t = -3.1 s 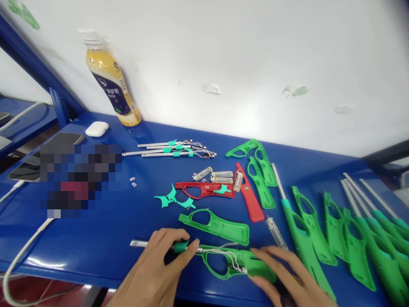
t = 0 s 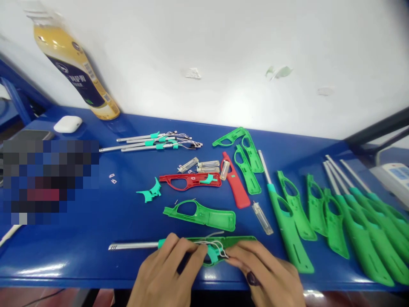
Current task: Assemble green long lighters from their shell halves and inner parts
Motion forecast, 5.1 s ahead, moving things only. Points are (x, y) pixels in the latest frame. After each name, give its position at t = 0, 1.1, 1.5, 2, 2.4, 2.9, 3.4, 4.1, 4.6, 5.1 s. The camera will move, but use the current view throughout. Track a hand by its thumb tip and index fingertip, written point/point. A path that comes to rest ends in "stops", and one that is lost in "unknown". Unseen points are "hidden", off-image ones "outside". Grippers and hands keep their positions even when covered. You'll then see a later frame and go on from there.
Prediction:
metal nozzle tube with teal collar and wires: (155, 245) (158, 239) (158, 240) (159, 240) (161, 240) (160, 241) (162, 241) (168, 242) (166, 242) (165, 242)
teal plastic trigger: (213, 253) (217, 249) (215, 247) (216, 249) (216, 249) (216, 248) (217, 246) (214, 249) stops
left hand: (177, 259)/(203, 248) (195, 255)/(213, 248) (192, 251)/(209, 242) (201, 266)/(210, 258) (200, 266)/(212, 257) (204, 263)/(213, 251) (203, 263)/(216, 243) (170, 246)/(187, 236) (161, 249)/(187, 235) (184, 240)/(187, 243)
right hand: (245, 261)/(227, 253) (245, 260)/(229, 252) (238, 262)/(227, 252) (245, 258)/(228, 248) (248, 259)/(227, 250) (253, 258)/(228, 248) (237, 266)/(224, 244) (223, 259)/(214, 242) (231, 255)/(210, 243) (229, 256)/(211, 242)

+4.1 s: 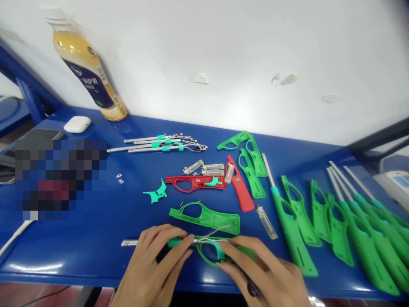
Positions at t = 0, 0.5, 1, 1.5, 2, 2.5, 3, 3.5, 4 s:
clear gas tank: (267, 223) (267, 223) (267, 223) (267, 223) (266, 221) (262, 247) (254, 249) stops
left hand: (175, 247)/(193, 237) (166, 249)/(193, 236) (190, 241)/(193, 244) (188, 247)/(196, 235) (195, 244)/(204, 238) (217, 238)/(224, 240) (222, 245)/(228, 242) (219, 245)/(229, 241) (214, 249)/(228, 242)
right hand: (229, 262)/(219, 244) (236, 258)/(215, 245) (233, 259)/(216, 244) (277, 261)/(263, 238) (260, 219)/(267, 213) (267, 255)/(254, 244) (257, 256)/(245, 246) stops

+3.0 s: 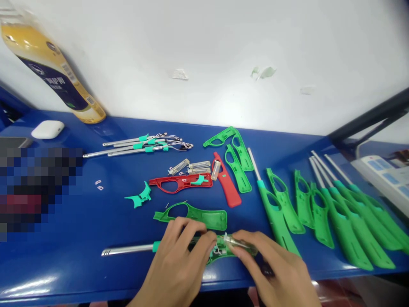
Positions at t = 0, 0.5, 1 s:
left hand: (209, 245)/(215, 240) (206, 245)/(216, 239) (201, 249)/(216, 240)

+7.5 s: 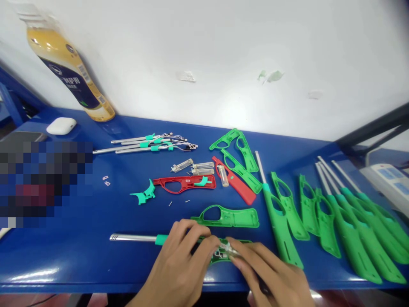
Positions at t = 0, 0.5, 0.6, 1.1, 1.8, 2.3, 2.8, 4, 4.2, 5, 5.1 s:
clear gas tank: (233, 252) (231, 254) (231, 254) (231, 254) (233, 255) (230, 255) (231, 256) (238, 249) stops
left hand: (203, 248)/(219, 247) (206, 251)/(219, 249) (206, 253)/(217, 249) (203, 258)/(218, 251) (205, 254)/(218, 253) (201, 259)/(221, 252) (198, 252)/(219, 251) (199, 266)/(214, 256) (198, 265)/(210, 261) (197, 270)/(211, 258) (198, 271)/(211, 253)
right hand: (247, 270)/(227, 251) (248, 268)/(227, 245) (248, 268)/(227, 243) (247, 265)/(226, 244) (248, 267)/(227, 245) (247, 268)/(225, 246) (249, 268)/(227, 246) (251, 257)/(234, 243) (252, 257)/(235, 243) (269, 265)/(235, 243) (268, 265)/(234, 243)

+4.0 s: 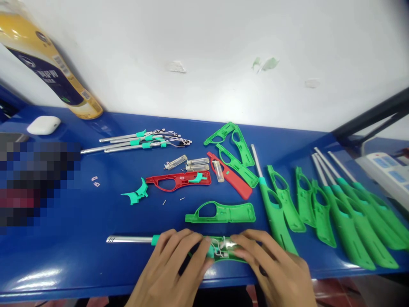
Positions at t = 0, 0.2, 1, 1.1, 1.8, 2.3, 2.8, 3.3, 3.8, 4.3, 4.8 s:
teal plastic trigger: (212, 250) (211, 250) (211, 250) (212, 250) (212, 250) (212, 250) (215, 248) (209, 246) (209, 246) (202, 252) (201, 251)
clear gas tank: (234, 245) (233, 245) (237, 245) (237, 245) (236, 245) (236, 245) (236, 245) (237, 245) (237, 245) (228, 247) (225, 247)
left hand: (195, 264)/(210, 253) (194, 263)/(207, 258) (193, 268)/(207, 255) (195, 268)/(207, 250) (194, 266)/(208, 255) (195, 267)/(207, 252) (192, 271)/(212, 247) (199, 267)/(219, 245) (195, 271)/(220, 248) (188, 259)/(196, 245) (185, 264)/(195, 249)
right hand: (247, 253)/(231, 239) (249, 253)/(231, 238) (265, 259)/(231, 239) (265, 259)/(230, 239) (267, 261)/(229, 240) (267, 258)/(230, 241) (266, 257)/(229, 241) (264, 257)/(228, 239) (268, 264)/(228, 240) (256, 261)/(226, 252) (242, 262)/(225, 252)

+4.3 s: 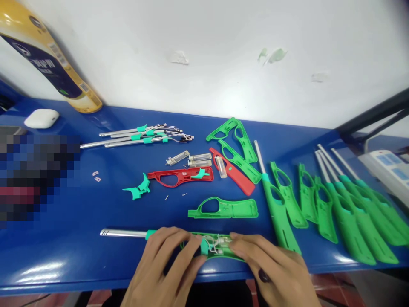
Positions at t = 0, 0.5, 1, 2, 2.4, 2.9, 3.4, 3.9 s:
metal nozzle tube with teal collar and wires: (150, 235) (150, 234) (149, 234) (121, 235) (160, 235) (157, 236) (148, 235) (149, 236)
green lighter shell half (cover): (225, 208) (225, 208) (225, 208) (227, 244) (219, 246) (215, 246) stops
left hand: (191, 254)/(199, 240) (188, 258)/(198, 244) (189, 257)/(197, 245) (162, 247)/(183, 228) (164, 242)/(186, 231) (155, 241)/(184, 230) (153, 247)/(184, 230) (154, 247)/(183, 231)
right hand: (259, 256)/(229, 247) (246, 257)/(228, 247) (256, 236)/(237, 220) (249, 261)/(245, 237) (240, 263)/(229, 240) (232, 259)/(226, 233) (231, 258)/(224, 231) (230, 260)/(223, 231)

